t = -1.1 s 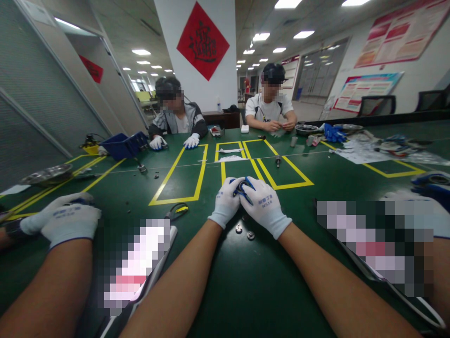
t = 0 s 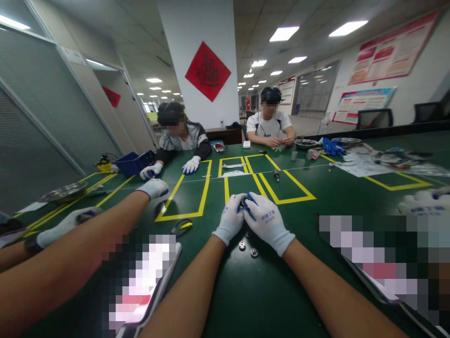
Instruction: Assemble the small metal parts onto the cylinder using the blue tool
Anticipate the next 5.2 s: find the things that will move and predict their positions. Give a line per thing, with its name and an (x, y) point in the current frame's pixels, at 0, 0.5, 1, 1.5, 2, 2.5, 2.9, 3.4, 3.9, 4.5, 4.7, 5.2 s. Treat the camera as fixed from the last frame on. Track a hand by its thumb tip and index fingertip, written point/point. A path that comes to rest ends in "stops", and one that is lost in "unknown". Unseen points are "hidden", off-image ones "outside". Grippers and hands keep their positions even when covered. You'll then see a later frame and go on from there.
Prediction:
metal cylinder with shaft: (244, 201) (243, 203) (245, 202) (242, 201) (247, 203) (260, 201) (260, 200) (260, 201) (260, 201) (276, 200) stops
left hand: (244, 207)/(249, 197) (243, 207)/(248, 197) (244, 208)/(248, 198) (244, 206)/(246, 195) (247, 209)/(248, 195) (212, 198)/(207, 192) (227, 208)/(229, 208) (243, 226)/(245, 223) (249, 224)/(250, 225) (241, 200)/(234, 182) (234, 193)/(234, 189) (208, 184)/(200, 184)
right hand: (246, 210)/(245, 203) (246, 210)/(244, 204) (247, 210)/(245, 204) (247, 210)/(244, 200) (252, 206)/(252, 195) (258, 202)/(260, 190) (257, 202)/(260, 191) (257, 202)/(259, 191) (257, 203)/(259, 193) (275, 203)/(277, 196) (271, 203)/(272, 194) (263, 207)/(262, 195)

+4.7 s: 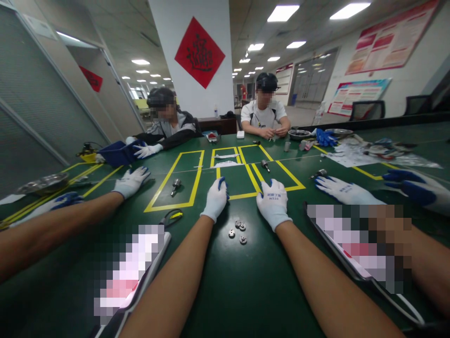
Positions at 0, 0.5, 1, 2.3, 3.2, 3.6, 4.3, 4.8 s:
metal cylinder with shaft: (176, 186) hidden hidden (215, 189) (216, 189) (217, 191) stops
left hand: (225, 183)/(225, 179) (199, 175)/(191, 175) (192, 187)/(187, 188) (225, 192)/(222, 185) (227, 192)/(224, 182) (231, 194)/(228, 185) stops
right hand: (261, 194)/(263, 185) (253, 197)/(253, 186) (244, 201)/(244, 192) (240, 206)/(246, 193) (242, 198)/(246, 195) (233, 210)/(242, 216) (232, 208)/(233, 213) (243, 201)/(237, 197)

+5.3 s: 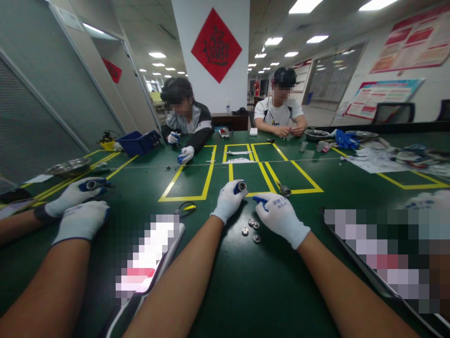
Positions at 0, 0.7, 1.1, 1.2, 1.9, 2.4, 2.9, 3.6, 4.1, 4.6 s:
right hand: (260, 201)/(256, 197) (256, 214)/(267, 206) (255, 216)/(267, 214) (254, 217)/(267, 216) (251, 217)/(265, 219) (251, 222)/(265, 216) (255, 224)/(262, 212) (255, 221)/(256, 211) (256, 217)/(257, 216) (262, 208)/(263, 197)

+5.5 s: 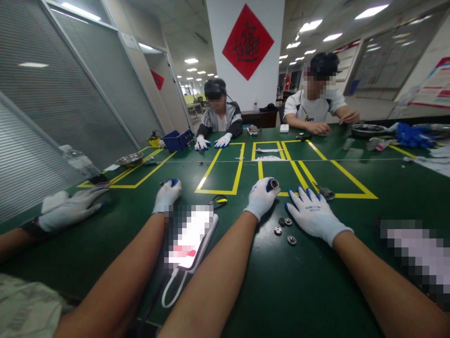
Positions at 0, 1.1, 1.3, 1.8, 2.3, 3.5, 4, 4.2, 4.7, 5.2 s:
right hand: (288, 204)/(291, 192) (304, 209)/(294, 200) (300, 213)/(296, 211) unknown

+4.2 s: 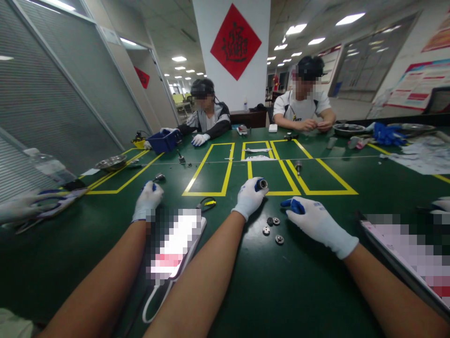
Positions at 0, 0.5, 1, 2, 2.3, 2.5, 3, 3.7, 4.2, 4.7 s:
small round metal disc: (276, 221) (276, 221) (276, 220) (276, 218) (277, 216) (279, 214) (283, 212) stops
right hand: (288, 210)/(286, 209) (280, 218)/(281, 212) (279, 216)/(279, 214) (279, 215)/(280, 215) (280, 215)/(281, 212) (281, 212)/(283, 210) (287, 206)/(289, 204) stops

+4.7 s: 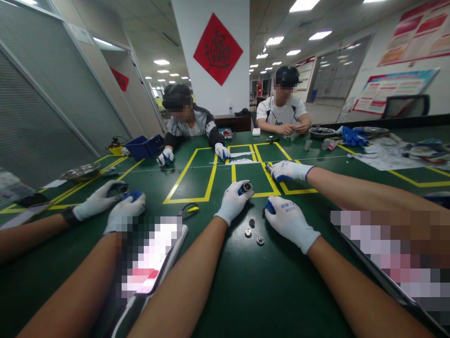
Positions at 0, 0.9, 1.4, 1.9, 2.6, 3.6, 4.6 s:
metal cylinder with shaft: (246, 188) (247, 188) (248, 189) (256, 193) stops
small round metal disc: (264, 212) (265, 206) (256, 193) (259, 193) (256, 193) (253, 191) hidden
left hand: (252, 192)/(249, 182) (252, 193)/(250, 183) (253, 194)/(252, 184) (260, 198)/(261, 187) (257, 197)/(260, 186) stops
right hand: (267, 208)/(267, 206) (269, 203)/(270, 203) (260, 194)/(261, 196) (265, 194)/(265, 195) (262, 196)/(261, 194) (259, 203)/(255, 199) (259, 203)/(253, 196)

